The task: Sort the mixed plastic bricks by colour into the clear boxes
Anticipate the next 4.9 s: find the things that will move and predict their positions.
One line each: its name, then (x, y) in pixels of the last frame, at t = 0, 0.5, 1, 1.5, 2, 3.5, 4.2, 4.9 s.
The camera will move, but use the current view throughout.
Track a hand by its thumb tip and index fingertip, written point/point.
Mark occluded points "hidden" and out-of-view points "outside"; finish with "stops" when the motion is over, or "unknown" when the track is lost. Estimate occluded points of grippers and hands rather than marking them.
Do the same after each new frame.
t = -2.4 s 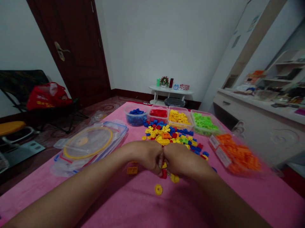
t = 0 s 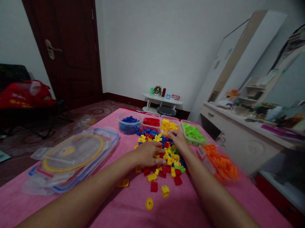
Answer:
handful of blue bricks: hidden hidden hidden hidden hidden (151, 148) (147, 146) (147, 141)
pile of mixed plastic bricks: (161, 156) (158, 156) (163, 160) (161, 163) stops
left hand: (166, 162)/(167, 155) (151, 139)/(151, 133) (156, 156)/(160, 151) (155, 158)/(161, 154) (155, 157)/(161, 154) (156, 134)/(159, 142) (150, 155)/(147, 150) (153, 148)/(155, 141)
right hand: (168, 132)/(167, 133) (171, 136)/(170, 140) (176, 146)/(171, 143) (186, 159)/(182, 155) unknown

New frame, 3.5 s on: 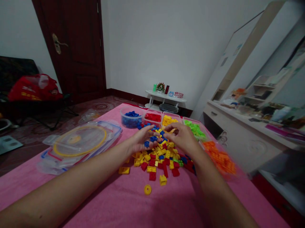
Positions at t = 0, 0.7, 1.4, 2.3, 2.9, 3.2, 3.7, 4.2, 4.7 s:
handful of blue bricks: (152, 140) (147, 139) (148, 134) (154, 145) (140, 119) hidden hidden hidden hidden
pile of mixed plastic bricks: (160, 155) (160, 155) (160, 155) (160, 155) (160, 155) (160, 155) (156, 150) stops
left hand: (157, 127)/(159, 135) (150, 148)/(148, 143) (153, 141)/(156, 135) (160, 129)/(166, 140) (145, 114)/(146, 114) (143, 103)/(143, 102) (159, 134)/(161, 133) (158, 127)/(159, 127) (160, 130)/(157, 132)
right hand: (167, 136)/(165, 132) (188, 159)/(183, 158) (188, 160)/(182, 158) (169, 141)/(168, 139) (171, 125)/(170, 127) (171, 129)/(170, 131) (158, 145)/(157, 134) (167, 134)/(167, 138) (167, 133)/(166, 137)

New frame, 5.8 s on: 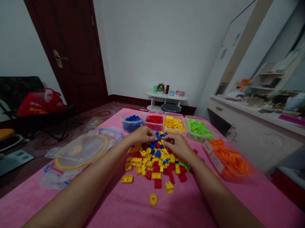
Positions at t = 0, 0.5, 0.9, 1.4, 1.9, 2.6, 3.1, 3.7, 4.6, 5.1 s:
handful of blue bricks: hidden hidden hidden hidden hidden (151, 134) (150, 133) (151, 138) (159, 141) (141, 113)
left hand: (157, 140)/(152, 143) (155, 138)/(158, 134) (156, 138)/(155, 141) (152, 160)/(152, 153) unknown
right hand: (165, 143)/(162, 142) (164, 148)/(163, 147) (163, 149)/(157, 148) (160, 157)/(158, 152) (167, 139)/(166, 137) (169, 156)/(163, 153) (173, 144)/(169, 142) (177, 146)/(176, 149) (163, 136)/(162, 131) (176, 125)/(173, 125)

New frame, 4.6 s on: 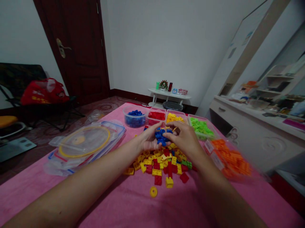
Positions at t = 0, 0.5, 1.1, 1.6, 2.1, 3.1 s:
handful of blue bricks: (162, 136) (145, 108) hidden hidden hidden hidden
left hand: (164, 123)/(170, 131) (147, 103)/(150, 106) (166, 129)/(168, 129) (164, 142)/(171, 142) (164, 141)/(170, 141) (166, 124)/(170, 129)
right hand: (167, 132)/(165, 127) (181, 121)/(178, 122) (176, 143)/(171, 139) (173, 146)/(171, 142) (182, 147)/(181, 146) (169, 128)/(170, 124)

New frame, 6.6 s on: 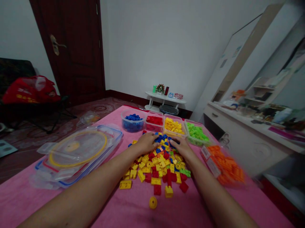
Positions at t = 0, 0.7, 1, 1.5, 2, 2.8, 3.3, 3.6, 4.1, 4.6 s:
handful of blue bricks: hidden hidden hidden hidden hidden hidden hidden hidden (177, 137) (171, 145)
right hand: (171, 140)/(168, 139) (194, 160)/(187, 154) (186, 152)/(180, 140) (191, 166)/(183, 160) (171, 155)/(167, 150) (176, 156)/(168, 150) (169, 149)/(162, 145) (168, 151)/(162, 147) (175, 135)/(174, 132) (167, 148)/(167, 144)

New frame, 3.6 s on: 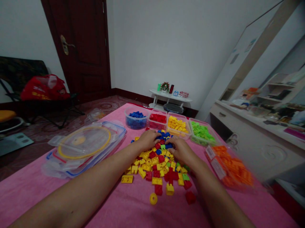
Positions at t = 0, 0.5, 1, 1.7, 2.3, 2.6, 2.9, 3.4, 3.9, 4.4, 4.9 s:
handful of blue bricks: hidden (180, 136) (174, 144) (178, 144) (182, 140) (187, 131) (181, 131) (159, 134) (138, 114) hidden hidden
left hand: (160, 141)/(162, 137) (160, 141)/(162, 137) (158, 143)/(161, 135) (163, 139)/(160, 136) (169, 137)/(162, 141) (163, 140)/(160, 143) (162, 121)/(165, 126) (160, 126)/(164, 128) (146, 104)/(143, 108) (151, 120)/(150, 121) (151, 135)/(152, 137)
right hand: (170, 149)/(165, 145) (178, 133)/(177, 131) (170, 146)/(170, 143) (177, 131)/(173, 135) (180, 132)/(181, 134) (187, 122)/(187, 124) (182, 122)/(181, 124) (178, 118)/(170, 123) (193, 118)/(184, 123) (158, 148)/(154, 142) (170, 153)/(163, 149)

